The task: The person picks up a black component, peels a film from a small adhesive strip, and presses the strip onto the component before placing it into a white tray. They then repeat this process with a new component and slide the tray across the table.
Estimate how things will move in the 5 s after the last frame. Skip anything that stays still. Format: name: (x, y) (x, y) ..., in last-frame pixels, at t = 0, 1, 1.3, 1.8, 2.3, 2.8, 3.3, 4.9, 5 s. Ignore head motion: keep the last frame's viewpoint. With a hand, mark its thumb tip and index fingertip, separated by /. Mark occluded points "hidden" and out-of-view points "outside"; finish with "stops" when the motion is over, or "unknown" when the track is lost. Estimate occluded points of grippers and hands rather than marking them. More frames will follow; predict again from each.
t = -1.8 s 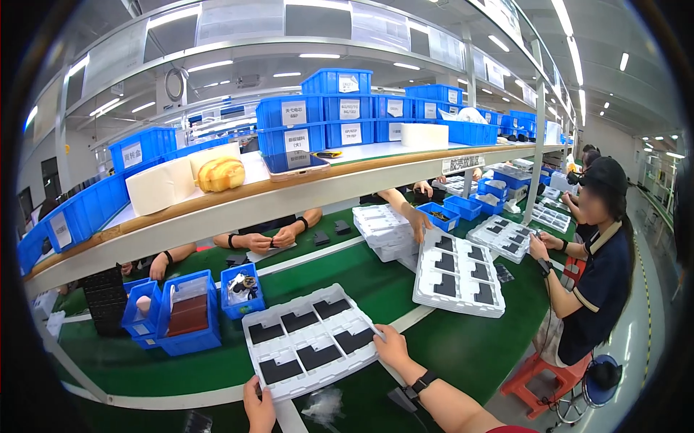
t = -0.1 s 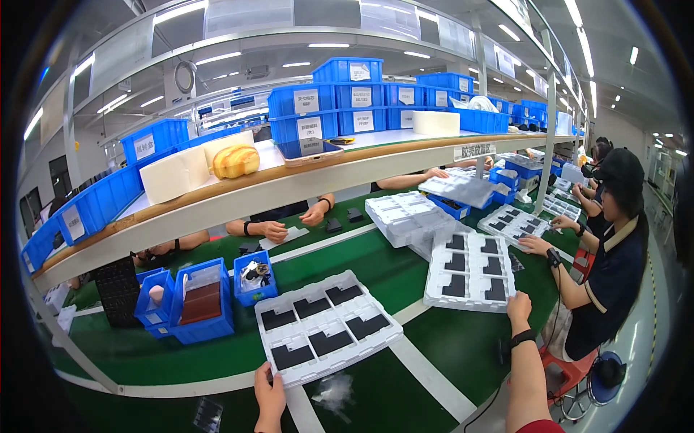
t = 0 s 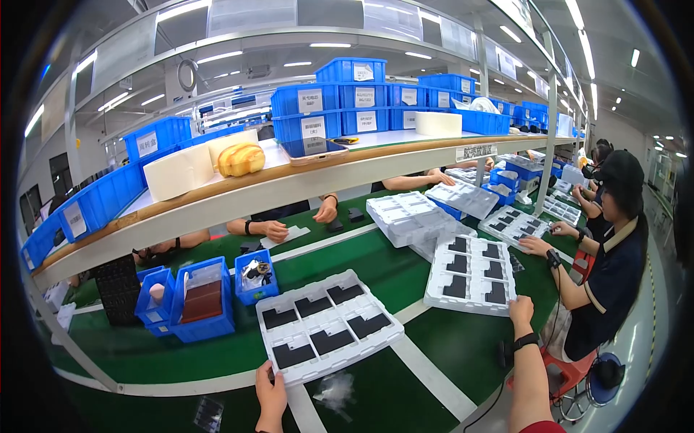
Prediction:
white tray of black components: (472, 273) (471, 278) (473, 277) (471, 276) (470, 254) (384, 277) (342, 314) (320, 321) (320, 321)
left hand: (278, 375)/(270, 364) (279, 371)/(271, 360) (283, 371)/(273, 360) (284, 372)/(275, 362) (285, 371)/(274, 361) (286, 367)/(272, 353) (292, 367)/(285, 352) (294, 370)/(277, 354) (294, 371)/(279, 355)
right hand: (511, 301)/(515, 303) (504, 294)/(512, 300) (509, 296)/(509, 298) (513, 282)/(515, 285) (511, 251)/(504, 251) (421, 288)/(420, 282) (353, 342)/(354, 334) (400, 319)/(404, 308) (399, 318)/(402, 307)

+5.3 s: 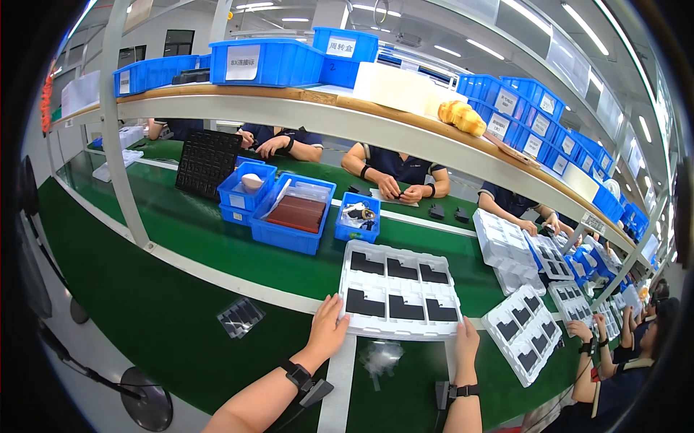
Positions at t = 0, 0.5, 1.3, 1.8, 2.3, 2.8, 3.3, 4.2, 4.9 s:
clear film sheet with black adhesive strips: (241, 316) (241, 316) (241, 316) (241, 316) (241, 316) (241, 316) (241, 316) (252, 311) (284, 316)
left hand: (347, 318)/(341, 300) (347, 319)/(340, 300) (347, 319)/(340, 300) (347, 318)/(341, 299) (349, 318)/(341, 298) (350, 317)/(343, 297) (293, 307)/(287, 285) (256, 312)/(244, 294) (293, 314)/(296, 306)

